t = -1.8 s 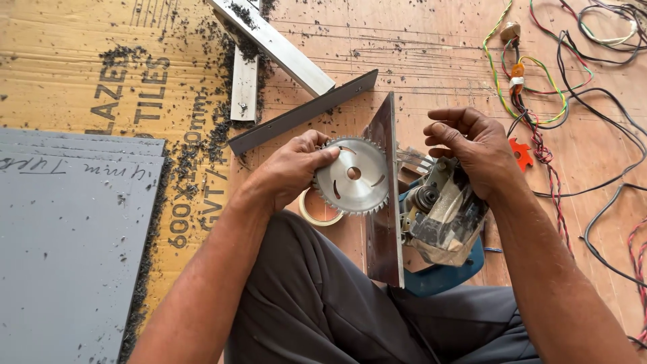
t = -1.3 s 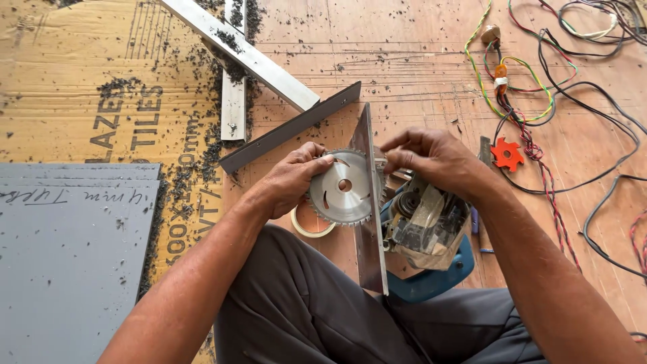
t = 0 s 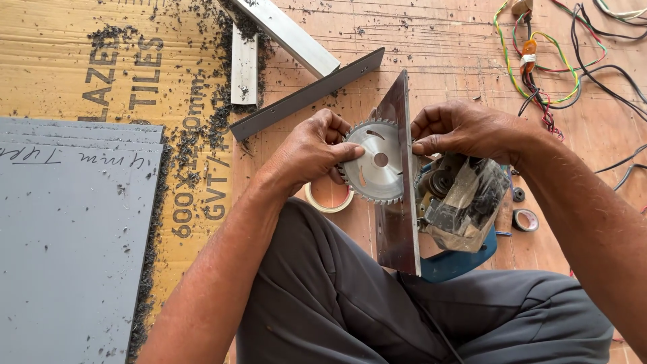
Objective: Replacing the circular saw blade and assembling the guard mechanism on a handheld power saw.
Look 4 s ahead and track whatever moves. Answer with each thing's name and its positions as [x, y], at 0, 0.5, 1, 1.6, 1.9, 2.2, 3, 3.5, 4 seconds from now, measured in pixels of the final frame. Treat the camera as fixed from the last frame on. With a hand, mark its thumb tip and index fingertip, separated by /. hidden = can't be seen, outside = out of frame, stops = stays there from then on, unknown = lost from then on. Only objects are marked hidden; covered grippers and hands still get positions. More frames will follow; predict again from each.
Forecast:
silver circular saw blade: [380, 160] [386, 170] [387, 172] [392, 169] [398, 172] [409, 175] [419, 187] [419, 189] hidden
left hand: [360, 146]/[351, 135] [357, 150]/[351, 153] [361, 140]/[364, 137] [376, 129]/[373, 122] [370, 152]/[363, 153] [371, 165]/[374, 156] [380, 153]/[376, 157] [402, 154]/[371, 113] [435, 188]/[463, 152]
right hand: [417, 150]/[410, 141] [420, 145]/[411, 142] [422, 152]/[422, 157] [408, 145]/[405, 145] [417, 147]/[411, 142] [426, 147]/[419, 143] [414, 157]/[410, 151] [423, 155]/[413, 139] [593, 140]/[598, 137]

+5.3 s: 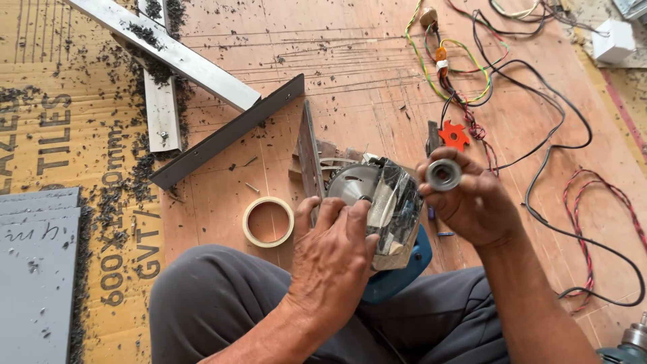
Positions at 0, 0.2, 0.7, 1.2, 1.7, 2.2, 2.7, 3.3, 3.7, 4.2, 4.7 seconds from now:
round metal flange washer: [443, 175] [424, 181] [359, 190] [356, 198] [359, 196] stops
small arbor bolt: [441, 165] [441, 165] [441, 165] [441, 165] [441, 165] [441, 165] [441, 165] [459, 157] [376, 189] [365, 194] [366, 197]
left hand: [373, 237]/[364, 201] [368, 245]/[360, 207] [373, 254]/[360, 213] [374, 255]/[361, 216] [375, 257]/[361, 215] [373, 255]/[361, 216] [374, 254]/[362, 216] [378, 252]/[369, 211] stops
right hand: [466, 179]/[437, 155] [448, 184]/[419, 162] [367, 202]/[343, 177] [349, 197]/[336, 191] [357, 211]/[362, 190] [355, 205]/[354, 192] [465, 119]/[465, 113] [457, 154]/[458, 146] [385, 196]/[376, 183] [375, 203]/[365, 192] [367, 201]/[378, 191]

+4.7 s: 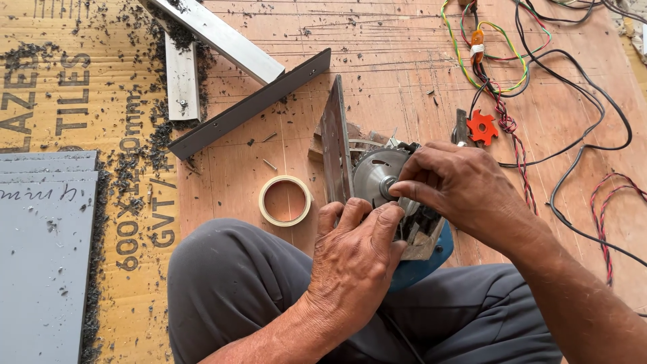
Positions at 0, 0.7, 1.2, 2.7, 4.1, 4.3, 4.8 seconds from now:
left hand: [401, 248]/[399, 206] [400, 249]/[400, 207] [401, 250]/[401, 208] [395, 179]/[383, 159] [391, 163]/[382, 143] stops
right hand: [394, 193]/[405, 183] [397, 198]/[403, 174] [394, 195]/[407, 179] [395, 192]/[403, 180] [399, 191]/[394, 180] [397, 189]/[417, 170] [406, 191]/[402, 181]

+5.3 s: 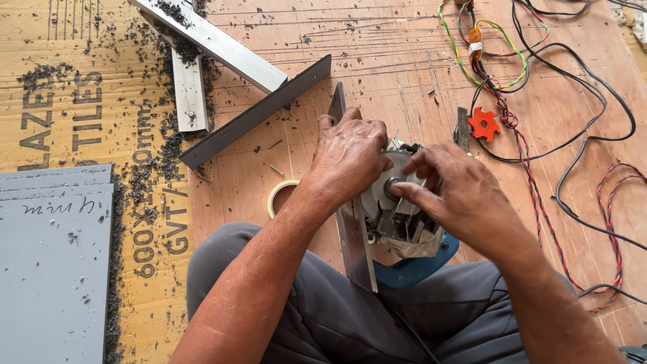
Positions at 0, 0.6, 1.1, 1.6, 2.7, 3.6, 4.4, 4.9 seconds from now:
purple-handled pliers: hidden hidden hidden hidden [457, 162] [463, 168] [430, 237] [409, 231]
wooden-handled chisel: [463, 129] [463, 129] [463, 129] [463, 129] [479, 171] [492, 162] stops
left hand: [390, 167]/[381, 147] [391, 167]/[381, 147] [391, 167]/[380, 149] [391, 165]/[381, 148] [397, 153]/[384, 146] [393, 158]/[379, 151] [414, 185]/[378, 150] [414, 179]/[377, 152]
right hand: [396, 191]/[411, 176] [401, 193]/[388, 181] [399, 190]/[411, 182] [398, 190]/[406, 180] [469, 184]/[484, 166] [457, 175]/[471, 176] [446, 287]/[401, 276] [432, 267]/[383, 269]

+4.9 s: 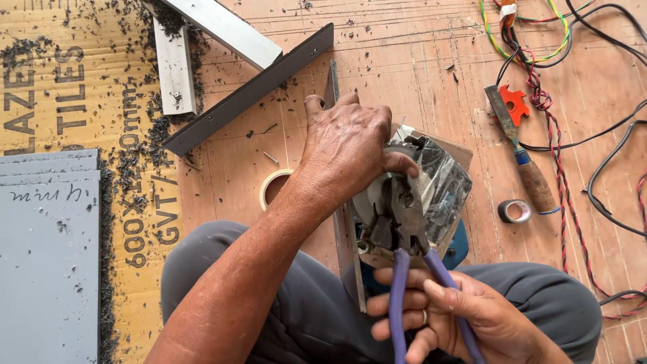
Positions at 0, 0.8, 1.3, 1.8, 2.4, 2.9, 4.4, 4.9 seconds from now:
blue handheld power saw: [420, 212] [419, 209] [417, 208] [416, 208] [421, 209] [418, 210] [407, 215] [394, 210]
purple-handled pliers: [410, 239] [410, 238] [409, 242] [423, 240] [412, 242] [404, 244] [390, 247] [378, 240]
left hand: [421, 177]/[381, 144] [398, 157]/[372, 145] [393, 167]/[376, 150] [392, 168]/[375, 153] [398, 167]/[378, 148] [393, 119]/[374, 125] [378, 133]/[373, 143] [367, 109]/[369, 104]
right hand: [433, 283]/[381, 276] [445, 298]/[379, 298] [431, 291]/[398, 310] [461, 278]/[440, 317] [435, 288]/[379, 305] [436, 290]/[370, 307] [404, 294]/[364, 317] [387, 281]/[348, 303]

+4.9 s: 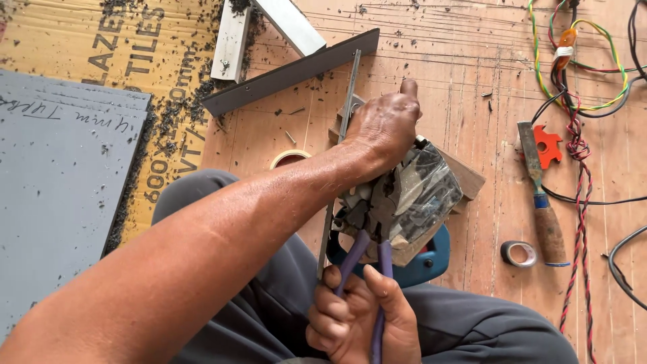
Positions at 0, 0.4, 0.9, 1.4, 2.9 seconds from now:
blue handheld power saw: [404, 209] [404, 210] [397, 209] [394, 210] [396, 224]
purple-handled pliers: [376, 229] [377, 234] [372, 236] [377, 236] [403, 246]
left hand: [405, 108]/[409, 104] [405, 105]/[411, 102] [418, 118]/[412, 96] [412, 116]/[411, 96] [419, 99]/[412, 105]
right hand: [375, 270]/[331, 279] [375, 274]/[341, 287] [375, 277]/[345, 293] [388, 277]/[359, 298] [395, 332]/[368, 279]

